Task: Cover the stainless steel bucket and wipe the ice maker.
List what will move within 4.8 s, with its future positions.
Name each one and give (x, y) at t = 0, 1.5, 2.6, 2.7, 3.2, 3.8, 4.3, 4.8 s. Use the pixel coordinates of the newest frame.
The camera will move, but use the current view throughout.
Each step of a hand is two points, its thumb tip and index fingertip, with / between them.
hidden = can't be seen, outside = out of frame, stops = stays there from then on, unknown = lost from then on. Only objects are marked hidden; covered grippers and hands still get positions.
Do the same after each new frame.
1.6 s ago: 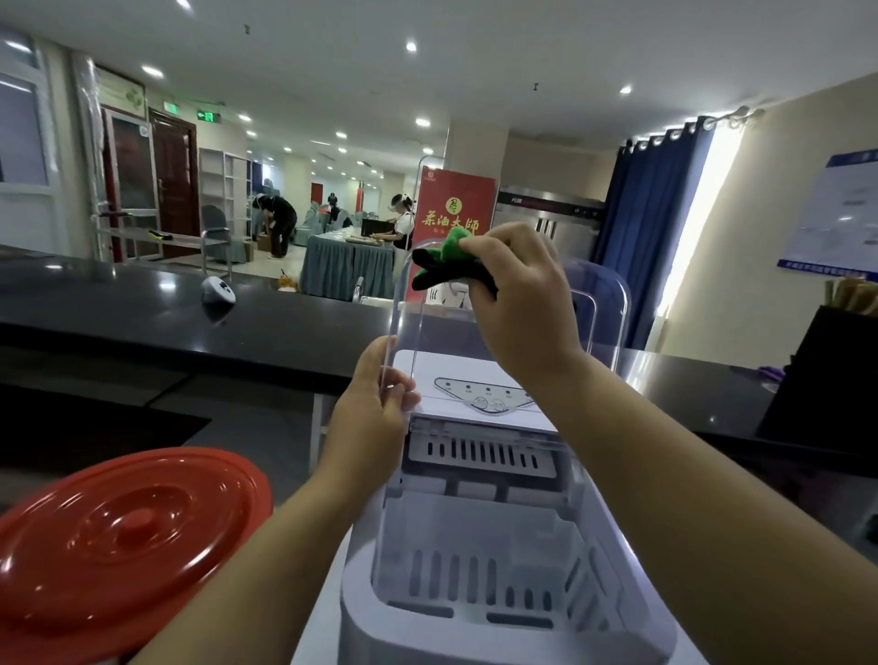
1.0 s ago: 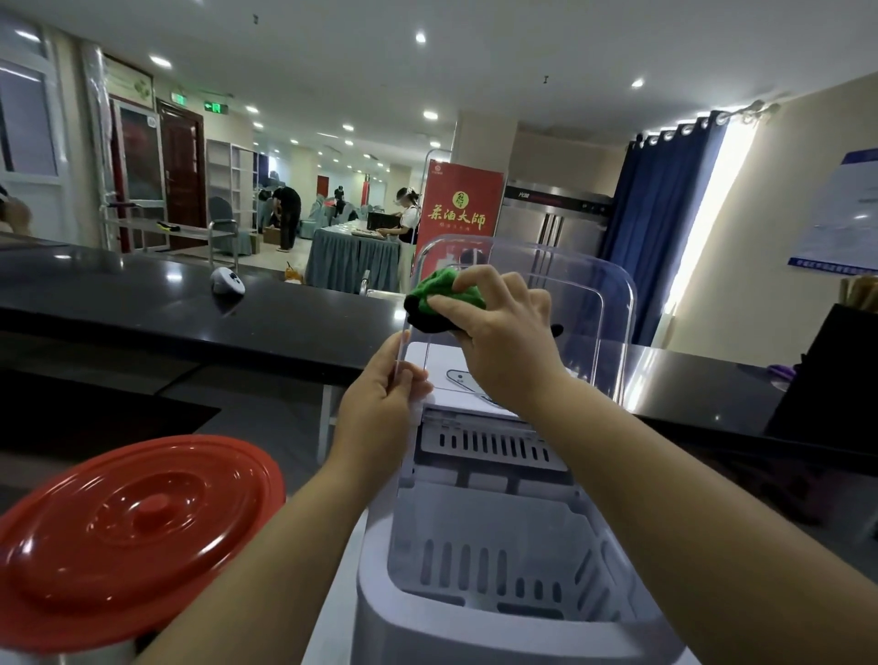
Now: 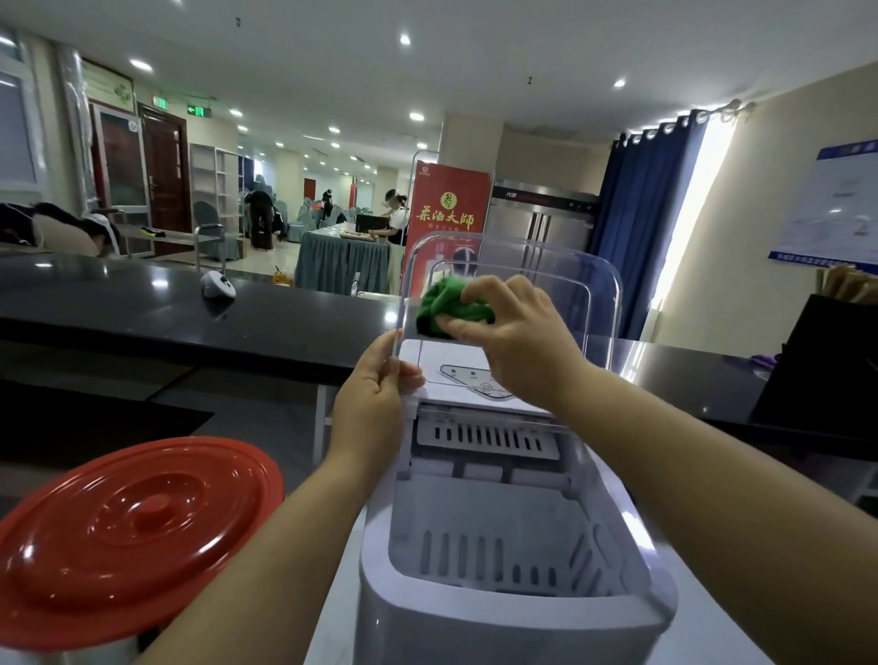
green and black cloth: (450, 307) (507, 300) (507, 378) (513, 360) (566, 278) (538, 389) (586, 283) (581, 317)
right hand: (479, 336)/(445, 318) (543, 333)/(508, 305) (552, 414)/(504, 382) (560, 398)/(513, 366) (589, 316)/(574, 261) (556, 417)/(532, 384) (607, 315)/(598, 272) (598, 342)/(594, 333)

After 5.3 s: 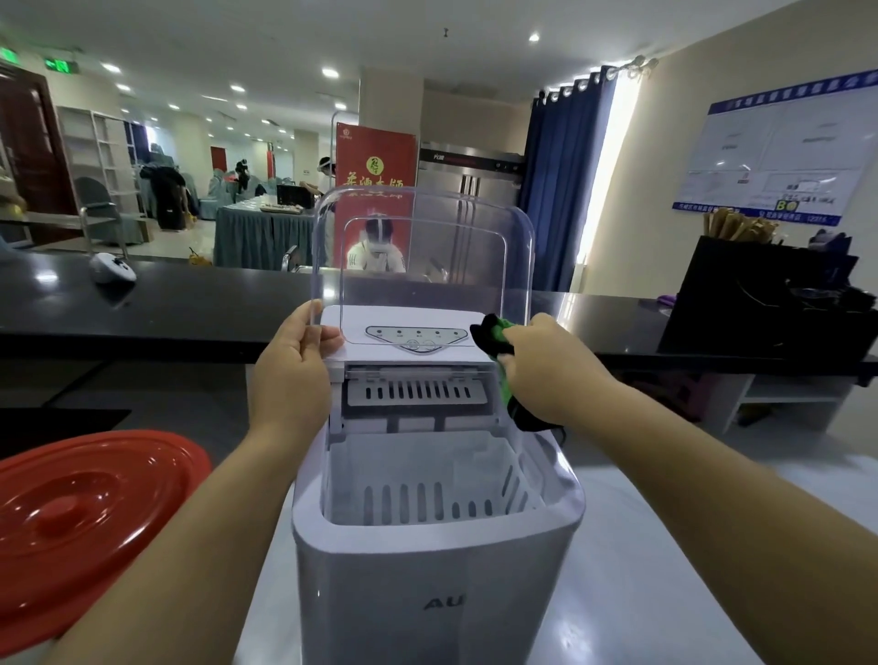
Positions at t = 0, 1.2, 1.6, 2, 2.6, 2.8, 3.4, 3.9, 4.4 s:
green and black cloth: (499, 348) (382, 400) (460, 393) (415, 399) (425, 440) (376, 434) (357, 491) stops
left hand: (310, 323)/(322, 298) (313, 329)/(324, 323) stops
right hand: (506, 351)/(506, 341) (424, 419)/(390, 390) (498, 422)/(484, 412) (453, 422)/(430, 407) (411, 421)/(395, 401) (367, 415)/(345, 384) (344, 480)/(339, 428) (347, 512)/(351, 469) (354, 485)/(355, 452)

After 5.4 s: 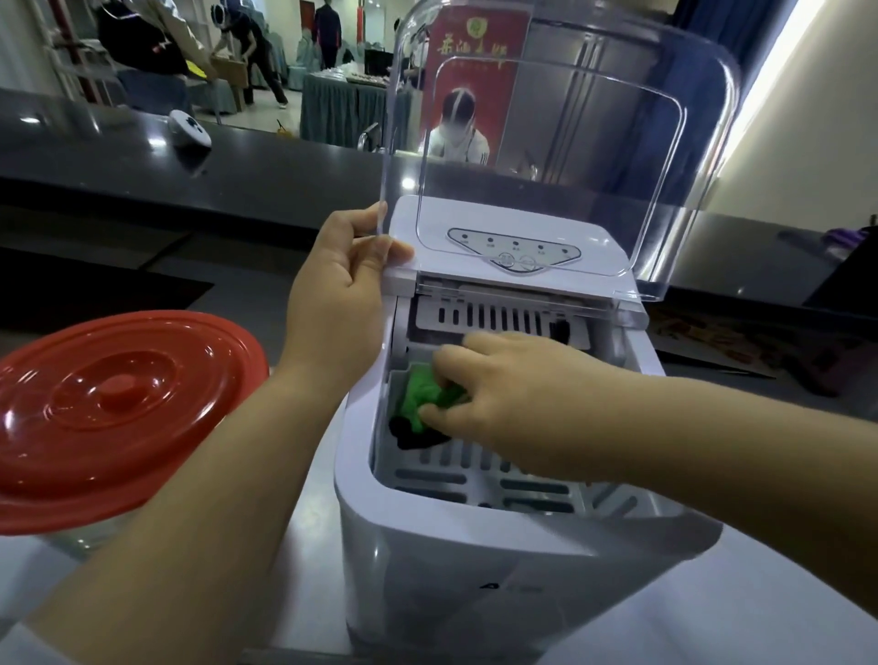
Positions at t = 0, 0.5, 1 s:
green and black cloth: (425, 402) (492, 421) (467, 426)
right hand: (462, 426)/(411, 402) (527, 432)/(516, 430) (506, 439)/(487, 437)

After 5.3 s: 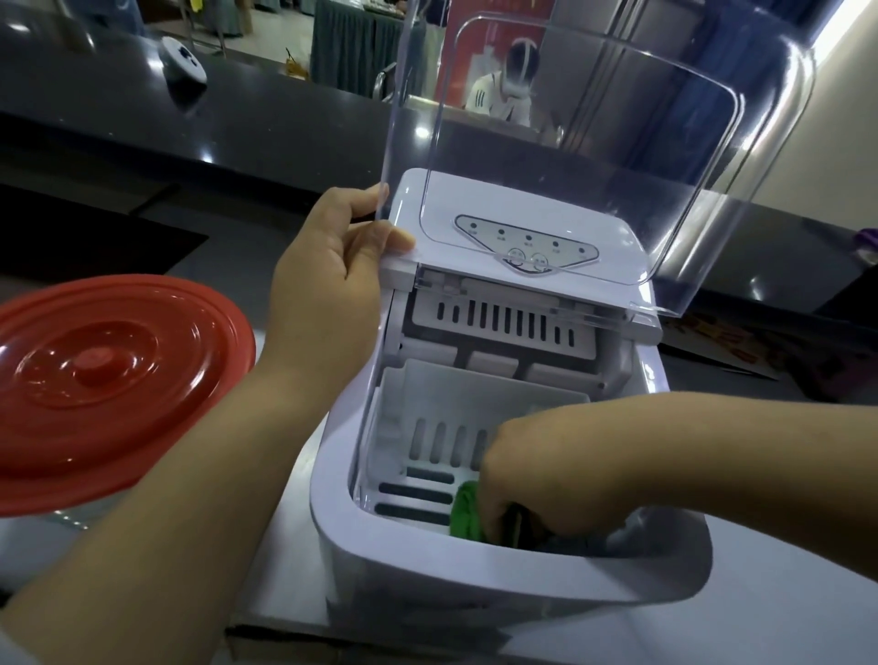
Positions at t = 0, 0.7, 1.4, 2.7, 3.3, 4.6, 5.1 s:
green and black cloth: (480, 516) (416, 499) (432, 489) (404, 447) (411, 472) (449, 487) (470, 437)
clear ice maker lid: (579, 145) (576, 131) (566, 125) (574, 130) (572, 122) (585, 127) (583, 125)
left hand: (380, 218)/(396, 192) (376, 222)/(394, 196) (379, 221)/(398, 198) (376, 222)/(394, 196) (379, 221)/(395, 200) (379, 224)/(395, 200) (377, 230)/(390, 150)
right hand: (524, 514)/(484, 548) (468, 502)/(412, 527) (476, 487)/(432, 505) (443, 472)/(388, 433) (452, 495)/(395, 466) (450, 491)/(412, 456) (452, 460)/(428, 389)

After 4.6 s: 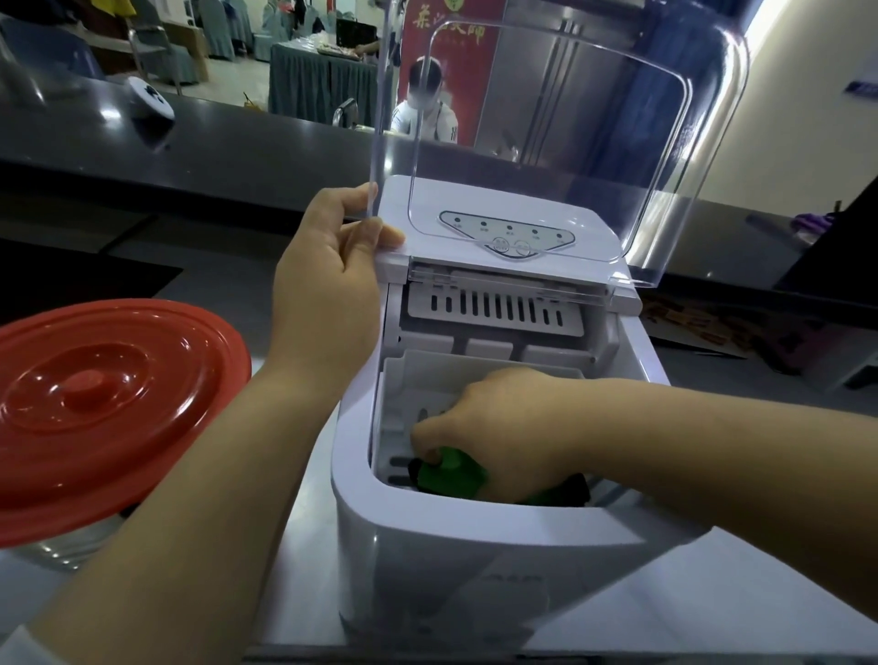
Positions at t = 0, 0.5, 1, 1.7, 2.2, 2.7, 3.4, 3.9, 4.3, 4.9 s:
green and black cloth: (460, 474) (476, 418) (588, 350) hidden outside outside outside (741, 516) (703, 512) (701, 511)
clear ice maker lid: (546, 132) (544, 130) (534, 142) (474, 299) (440, 321) stops
left hand: (372, 219)/(385, 195) (370, 225)/(377, 147) (385, 193)/(377, 135) (624, 492)/(367, 294) (511, 530)/(425, 438) outside (831, 504)/(836, 486) (722, 491)/(711, 479) (671, 490)/(660, 469) (656, 475)/(660, 463)
right hand: (461, 477)/(419, 448) (462, 442)/(430, 377) (545, 360)/(524, 276) outside outside outside (837, 541)/(839, 496) (725, 512)/(717, 479) (685, 489)/(673, 470) (685, 496)/(680, 465)

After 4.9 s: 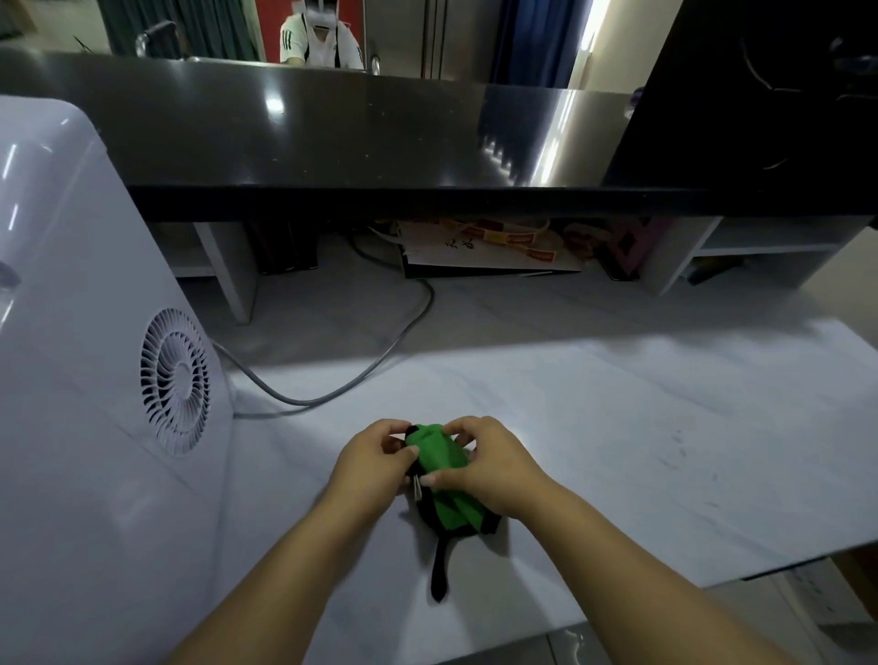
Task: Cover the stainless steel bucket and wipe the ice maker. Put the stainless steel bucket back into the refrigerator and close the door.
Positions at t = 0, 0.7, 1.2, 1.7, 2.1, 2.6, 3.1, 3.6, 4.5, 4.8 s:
green and black cloth: (447, 483) (459, 479) (451, 470) (458, 480) (454, 466) stops
left hand: (408, 446)/(416, 429) (419, 454)/(430, 438) (402, 442)/(408, 430) (413, 450)/(403, 431) (404, 428)/(391, 415) (392, 441)/(378, 428) unknown
right hand: (422, 471)/(440, 427) (465, 448)/(457, 439) (477, 436)/(478, 434) (488, 450)/(500, 430) (483, 416)/(489, 418) (443, 406)/(456, 423) outside unknown

